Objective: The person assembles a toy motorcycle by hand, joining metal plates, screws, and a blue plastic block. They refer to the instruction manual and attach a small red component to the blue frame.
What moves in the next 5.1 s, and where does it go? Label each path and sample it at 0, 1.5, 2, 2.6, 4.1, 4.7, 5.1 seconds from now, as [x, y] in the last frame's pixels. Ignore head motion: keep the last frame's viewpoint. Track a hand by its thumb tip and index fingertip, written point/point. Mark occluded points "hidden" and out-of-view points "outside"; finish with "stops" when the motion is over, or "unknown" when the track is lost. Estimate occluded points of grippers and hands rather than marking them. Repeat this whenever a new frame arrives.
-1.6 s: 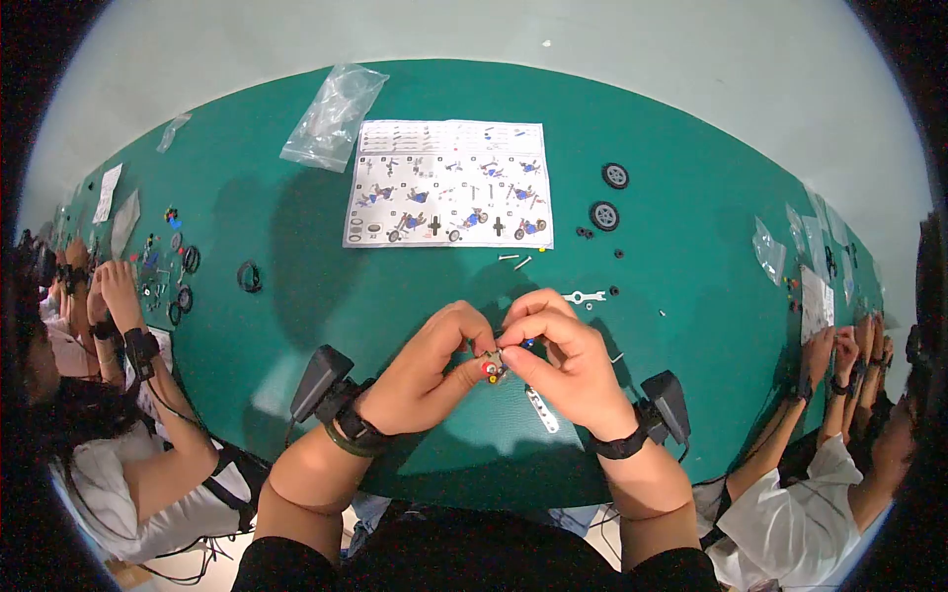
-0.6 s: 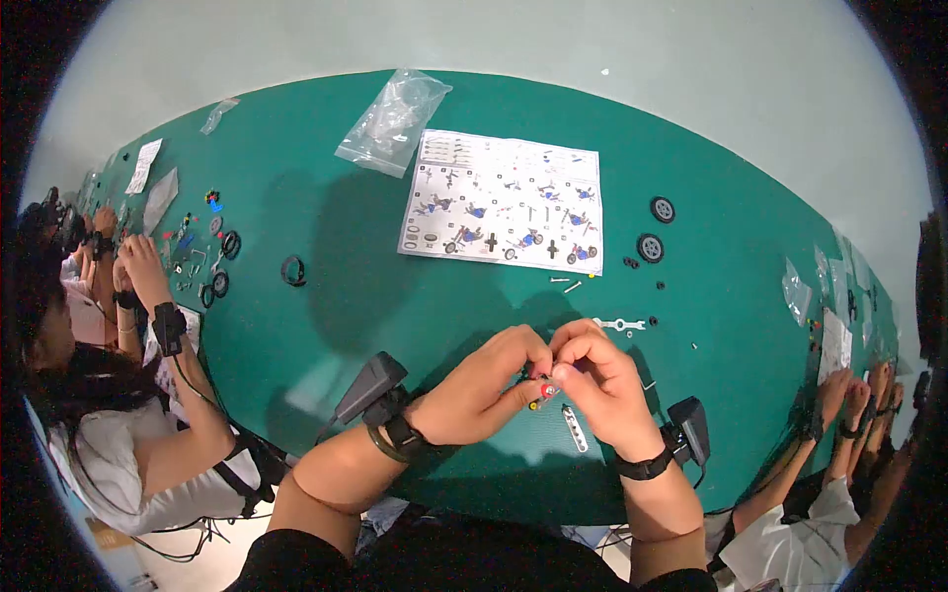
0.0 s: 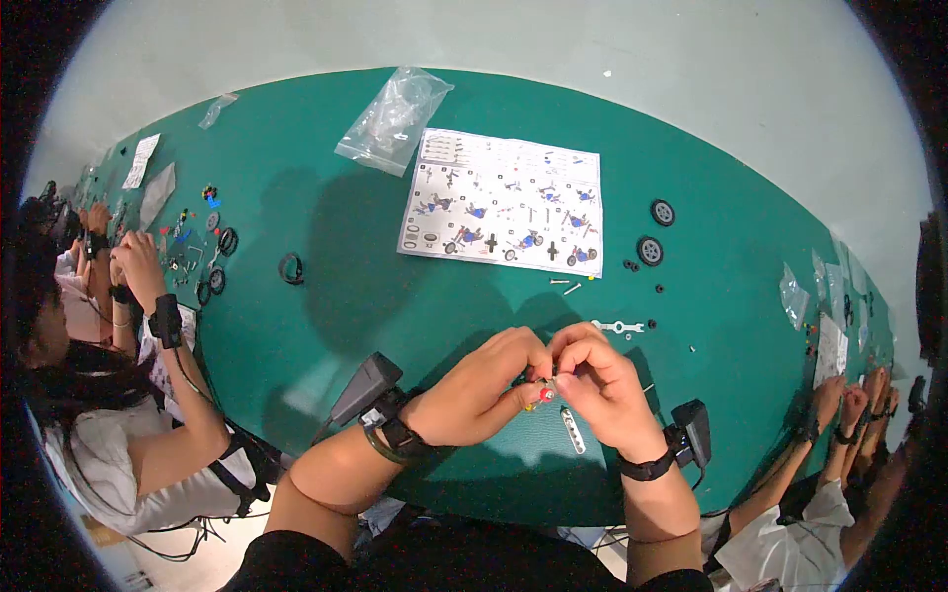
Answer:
blue and metal toy motorcycle frame: [535, 397] [546, 384] [552, 382] [548, 389] stops
small red component with metal bracket: [547, 394] [546, 388] [548, 388] [549, 392] [544, 380] [548, 377] [545, 370]
right hand: [552, 385]/[561, 376] [555, 371]/[555, 349] [558, 365]/[557, 340] [555, 369]/[555, 355] [554, 377]/[556, 366] [554, 373]/[556, 367] [556, 365]/[568, 345]

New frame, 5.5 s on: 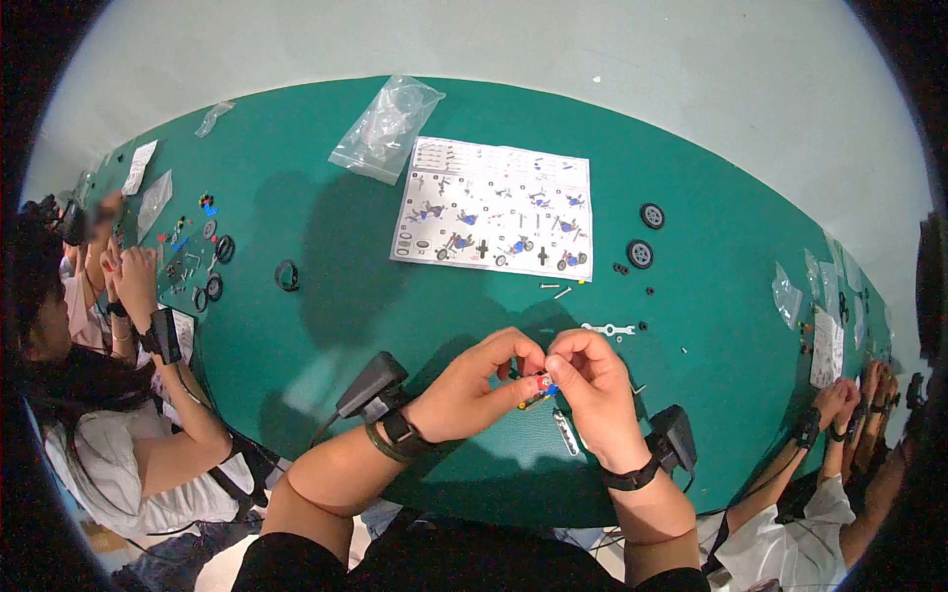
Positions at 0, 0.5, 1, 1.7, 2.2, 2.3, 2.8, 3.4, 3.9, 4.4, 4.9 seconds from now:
right hand: [547, 362]/[556, 361] [548, 367]/[554, 355] [544, 374]/[544, 369] [543, 375]/[545, 366] [543, 381]/[541, 371] [542, 381]/[542, 369] [544, 374]/[543, 367] stops

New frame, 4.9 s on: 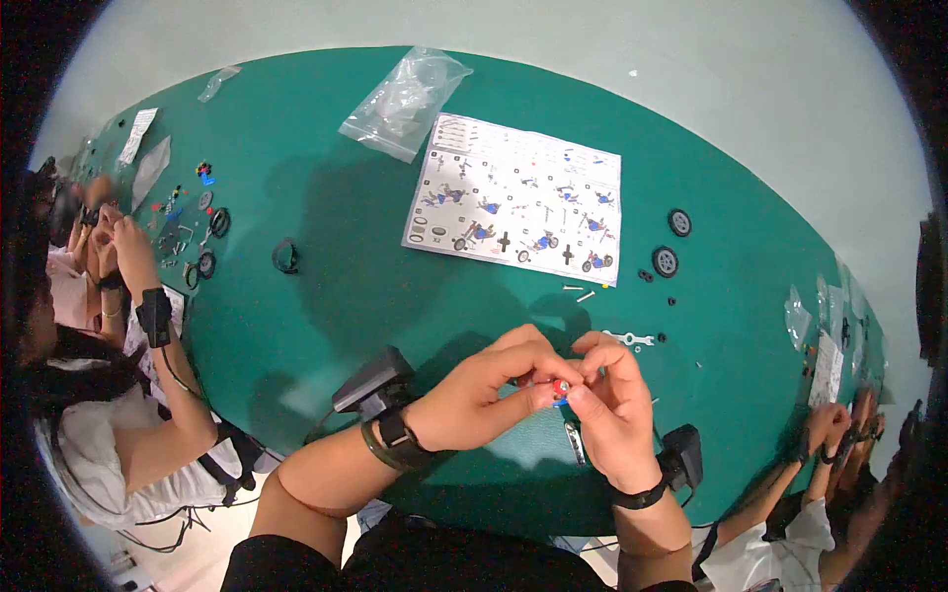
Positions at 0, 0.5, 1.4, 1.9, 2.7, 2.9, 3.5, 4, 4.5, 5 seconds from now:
blue and metal toy motorcycle frame: [561, 403] [562, 400] [556, 401] [583, 423] [580, 427] [578, 429] [581, 432] [550, 399] [514, 373] [514, 372]
small red component with metal bracket: [560, 386] [543, 387] [542, 382] [560, 421] [556, 433] [556, 437] [556, 424] [531, 366] [521, 328] [526, 328]
instruction sheet: [520, 197] [520, 197] [533, 188] [674, 279] [668, 296] [666, 293] [675, 289] [657, 286] [656, 300] [656, 298]
left hand: [557, 400]/[567, 386] [547, 399]/[562, 390] [540, 393]/[558, 385] [558, 431]/[580, 423] [551, 438]/[571, 428] [550, 442]/[574, 431] [555, 434]/[576, 423] [530, 382]/[538, 363] [522, 347]/[538, 329] [526, 341]/[540, 330]
right hand: [571, 389]/[576, 375] [628, 225]/[636, 221] [612, 166]/[624, 163] [757, 324]/[756, 316] [770, 347]/[766, 318] [770, 345]/[766, 316] [767, 338]/[760, 313] stops

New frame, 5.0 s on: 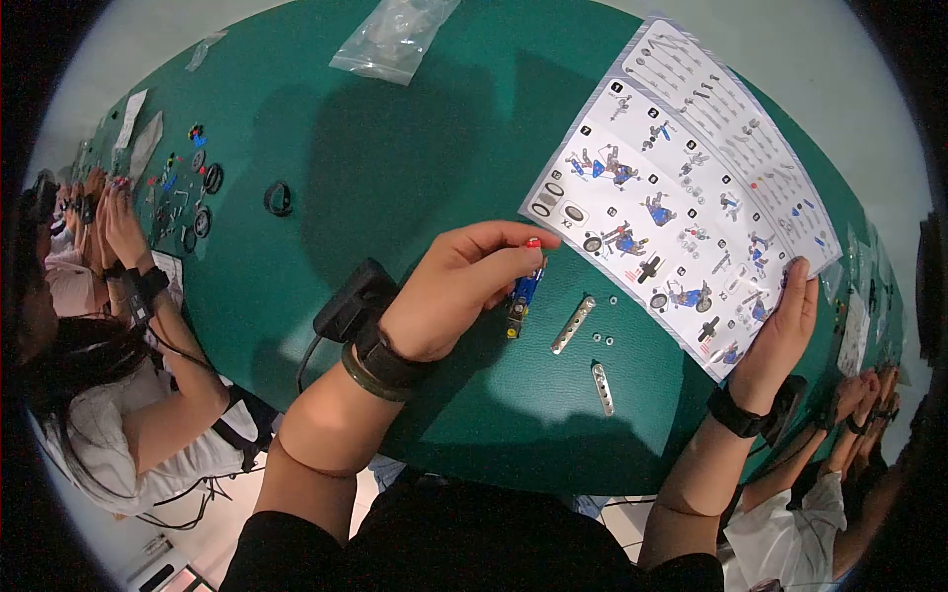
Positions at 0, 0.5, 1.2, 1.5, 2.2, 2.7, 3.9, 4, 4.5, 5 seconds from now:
left hand: [535, 257]/[551, 247] [533, 258]/[551, 247] [524, 254]/[548, 241] [524, 252]/[549, 242] [513, 237]/[545, 244] [512, 240]/[545, 242] [517, 261]/[546, 234] stops

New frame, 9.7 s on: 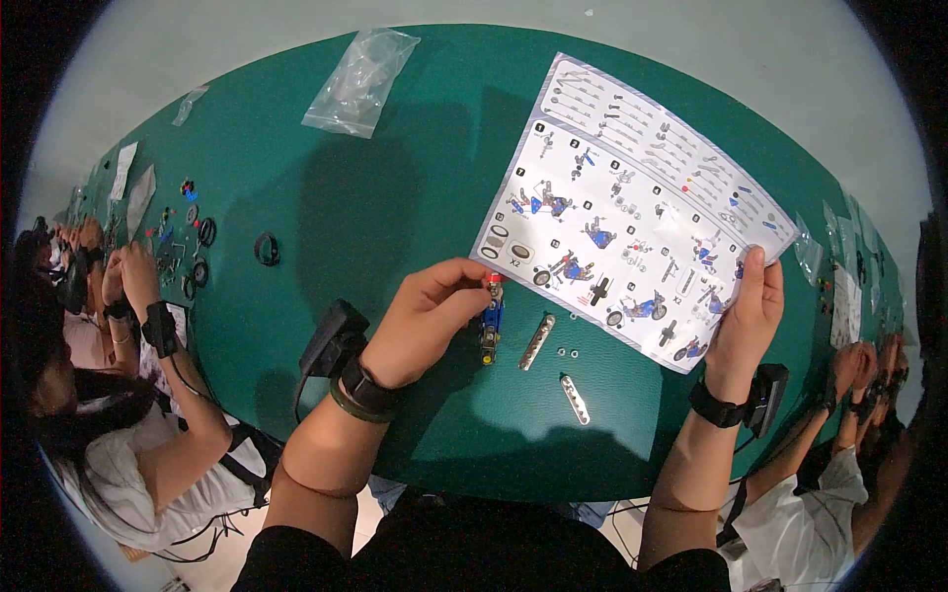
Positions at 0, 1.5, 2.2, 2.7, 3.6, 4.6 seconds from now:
blue and metal toy motorcycle frame: [490, 321] [539, 402] [605, 477] [635, 506] [637, 509] [633, 514]
small red component with metal bracket: [493, 278] [558, 356] [634, 437] [639, 478] [639, 491] [640, 498]
left hand: [485, 296]/[497, 283] [548, 375]/[570, 356] [621, 456]/[633, 435] [636, 480]/[654, 471] [637, 493]/[649, 485] [636, 496]/[618, 500]
right hand: [758, 253]/[744, 233] [773, 248]/[750, 234] [643, 479]/[656, 452] [633, 511]/[656, 487] [642, 505]/[659, 492] [634, 506]/[653, 500]

